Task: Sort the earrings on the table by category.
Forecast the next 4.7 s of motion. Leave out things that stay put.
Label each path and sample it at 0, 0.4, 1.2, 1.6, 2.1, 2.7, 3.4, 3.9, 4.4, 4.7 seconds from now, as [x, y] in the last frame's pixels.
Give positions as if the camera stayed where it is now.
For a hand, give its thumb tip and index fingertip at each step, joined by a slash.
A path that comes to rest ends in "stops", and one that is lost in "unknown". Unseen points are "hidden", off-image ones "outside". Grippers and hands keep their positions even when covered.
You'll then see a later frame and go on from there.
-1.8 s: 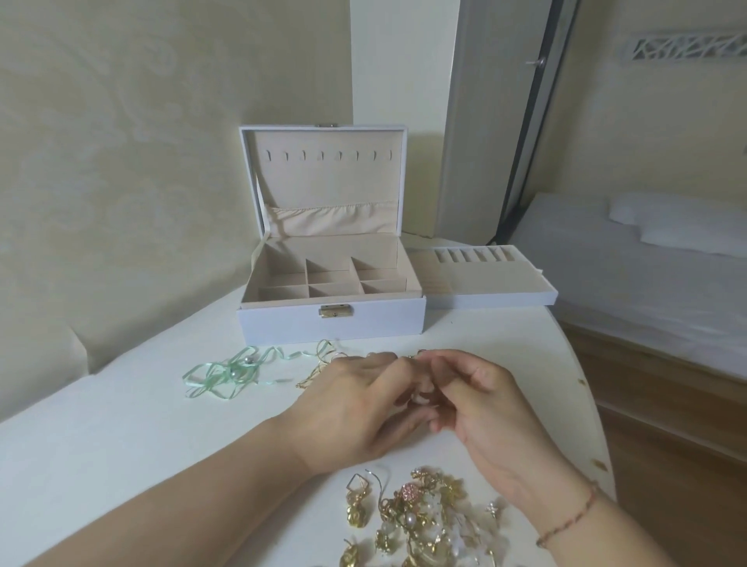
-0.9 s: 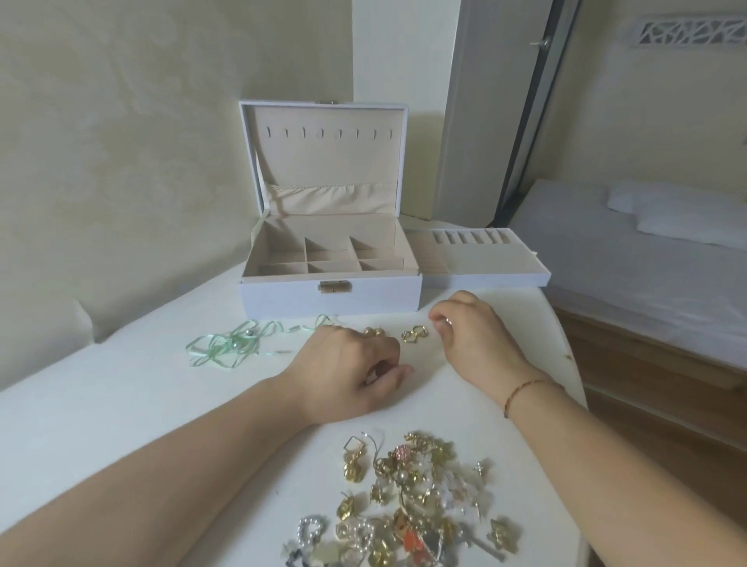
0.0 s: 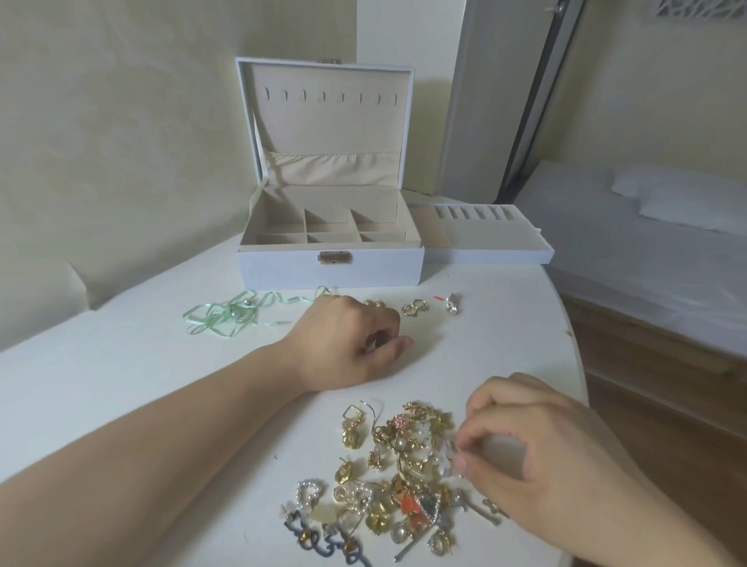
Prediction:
white translucent flower earring: [449, 458] [472, 417] [495, 296] stops
white translucent flower earring: [440, 442] [440, 442] [440, 442] [440, 442] [443, 425] [446, 404] [502, 291] [506, 305] stops
left hand: [408, 332]/[381, 343] [408, 329]/[381, 341] [405, 327]/[378, 340] [404, 326]/[378, 340] [404, 327]/[379, 340] [403, 329]/[379, 341] [402, 325]/[376, 340] [402, 326]/[376, 341] [393, 303]/[371, 323] [397, 311]/[375, 329]
right hand: [454, 466]/[462, 456] [484, 400]/[478, 409] [477, 306]/[478, 288] [484, 352]/[475, 345] [439, 432]/[409, 442] [443, 376]/[447, 380] [504, 277]/[495, 280] [523, 294]/[503, 295] [383, 439]/[369, 435] [374, 530]/[358, 499]

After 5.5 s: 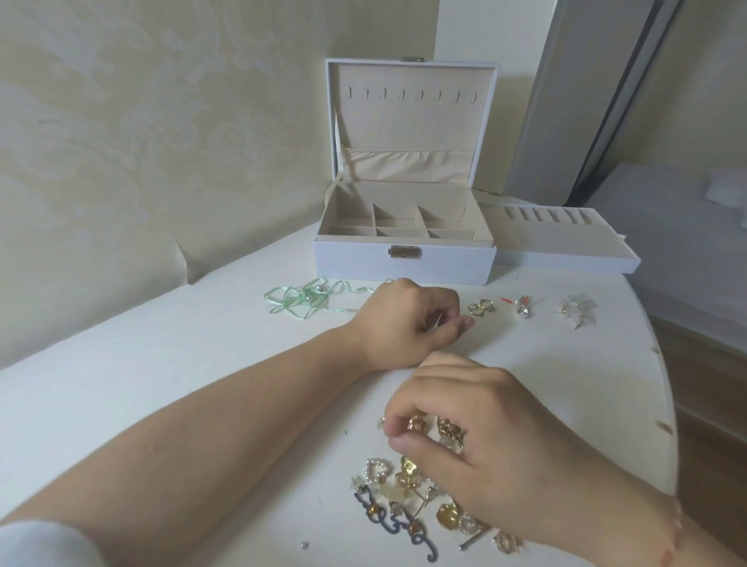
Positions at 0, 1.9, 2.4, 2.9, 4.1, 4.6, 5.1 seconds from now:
gold petal stud earring: [418, 425] [418, 425] [418, 425] [418, 425] [395, 360] hidden hidden
right hand: [396, 436]/[394, 441] [330, 332]/[333, 347] [483, 359]/[472, 367] [536, 407]/[513, 406] [533, 394]/[528, 390] [552, 471]/[539, 462] [496, 483]/[481, 460]

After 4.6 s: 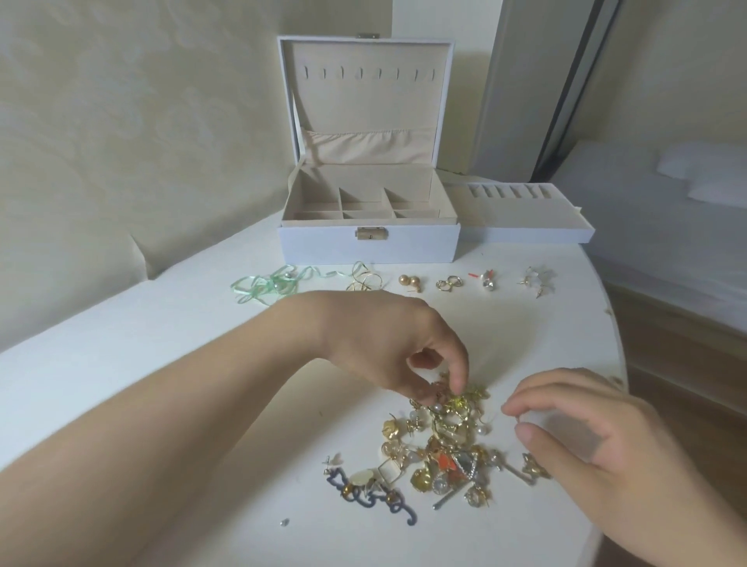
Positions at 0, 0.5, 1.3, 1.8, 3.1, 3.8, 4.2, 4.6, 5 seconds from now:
gold petal stud earring: [392, 428] [392, 428] [392, 428] [371, 456] hidden [354, 286] [346, 313] [338, 338] [325, 342]
left hand: [437, 403]/[461, 391] [425, 413]/[432, 414] [423, 400]/[429, 398] [384, 305]/[388, 305] [313, 349]/[311, 331] [343, 291]/[336, 265] [339, 312]/[341, 301] [335, 347]/[343, 332] [370, 224]/[361, 261]
right hand: [517, 428]/[505, 421] [466, 444]/[452, 425] [404, 498]/[408, 472] [379, 468]/[391, 471] [333, 328]/[338, 312] [338, 266]/[337, 268] [368, 294]/[360, 284] [340, 342]/[345, 336] [373, 379]/[377, 365]

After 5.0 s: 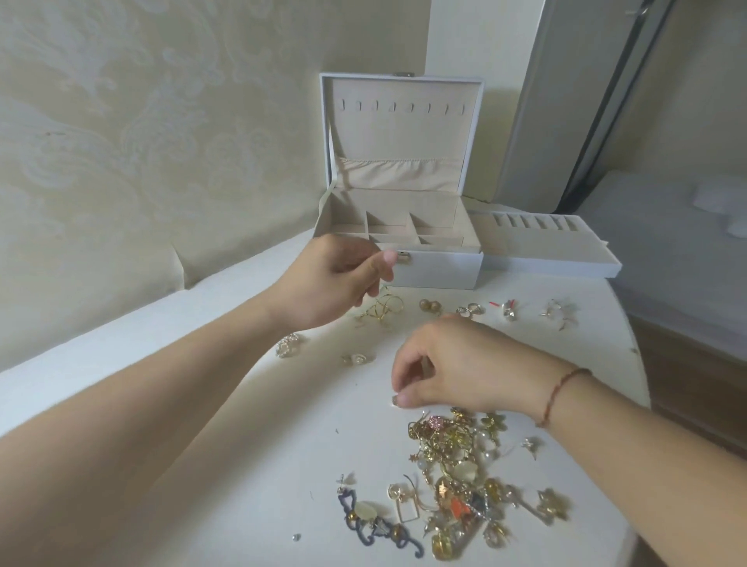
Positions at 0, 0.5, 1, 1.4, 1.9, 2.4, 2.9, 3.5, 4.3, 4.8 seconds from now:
gold square-frame earring: [398, 399] hidden hidden hidden hidden [426, 338] [431, 313] [418, 332] [401, 356] hidden
gold square-frame earring: [403, 502] [403, 502] [403, 502] [403, 502] [399, 502] [445, 338] [459, 370] [451, 343] [405, 359] hidden
left hand: [396, 252]/[386, 285] [425, 349]/[429, 338] [424, 358]/[437, 360] [414, 362]/[432, 362] [399, 377]/[405, 385] [420, 331]/[422, 329] [429, 309]/[429, 317] [439, 322]/[439, 331] [357, 367]/[362, 358] [407, 422]/[427, 404]
right hand: [390, 402]/[395, 388] [462, 362]/[455, 362] [576, 519]/[559, 499] [518, 509]/[504, 479] [407, 505]/[414, 512] [450, 345]/[446, 336] [460, 348]/[437, 336] [453, 325]/[440, 299] [398, 340]/[393, 343] [464, 435]/[457, 430]

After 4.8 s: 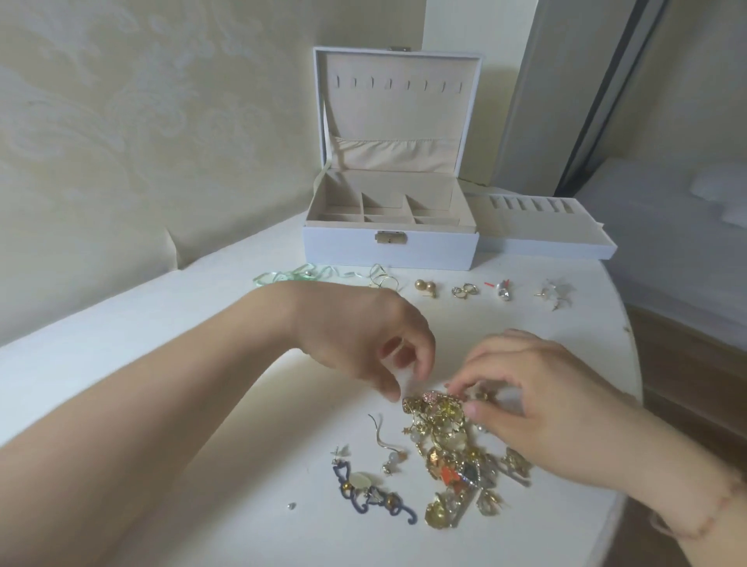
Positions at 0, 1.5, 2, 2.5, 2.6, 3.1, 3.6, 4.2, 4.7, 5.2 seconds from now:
wavy wire earring with bead: [386, 448] [473, 326] [466, 330] [439, 326] [440, 324] [449, 327] [454, 350] [464, 347] [442, 316] [443, 329]
wavy wire earring with bead: hidden hidden hidden hidden [405, 414] [461, 365] [468, 370] [466, 354] [448, 317] [453, 329]
left hand: [400, 397]/[420, 379] [463, 321]/[456, 338] [467, 315]/[452, 344] [444, 301]/[434, 328] [445, 299]/[434, 325] [458, 309]/[444, 341] [452, 333]/[438, 352] [456, 329]/[447, 344] [403, 305]/[404, 305] [413, 340]/[411, 337]
right hand: [456, 408]/[450, 403] [490, 321]/[489, 326] [458, 406]/[446, 403] [399, 390]/[408, 397] [401, 391]/[409, 397] [463, 358]/[452, 346] [447, 393]/[458, 341] [449, 367]/[457, 341] [453, 314]/[454, 324] [441, 328]/[434, 311]

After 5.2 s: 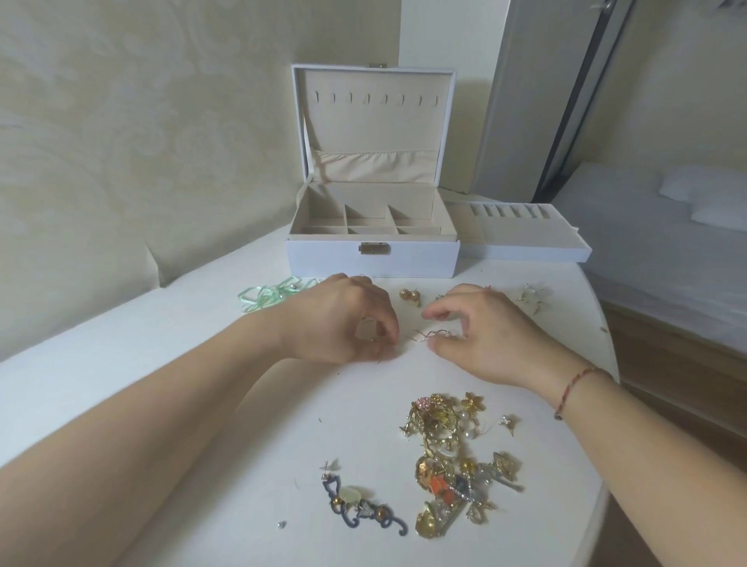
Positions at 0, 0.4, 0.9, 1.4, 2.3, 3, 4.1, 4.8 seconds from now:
wavy wire earring with bead: [438, 336] [428, 337] [452, 340] [452, 340] [452, 340] hidden hidden hidden
flower earring with pearl drops: [466, 426] [466, 426] [466, 426] [466, 426] [482, 396] [442, 361] [437, 332] [423, 319]
left hand: [399, 349]/[397, 345] [408, 339]/[405, 323] [435, 320]/[423, 308] [449, 459]/[455, 405] [452, 364]/[464, 363] [428, 331]/[458, 352] [444, 343]/[459, 351] [427, 306]/[446, 301]
right hand: [427, 336]/[419, 319] [429, 337]/[423, 334] [463, 352]/[452, 339] [514, 415]/[484, 406] [476, 365]/[478, 373] [448, 320]/[445, 325] [442, 304]/[442, 314] [433, 316]/[409, 318]

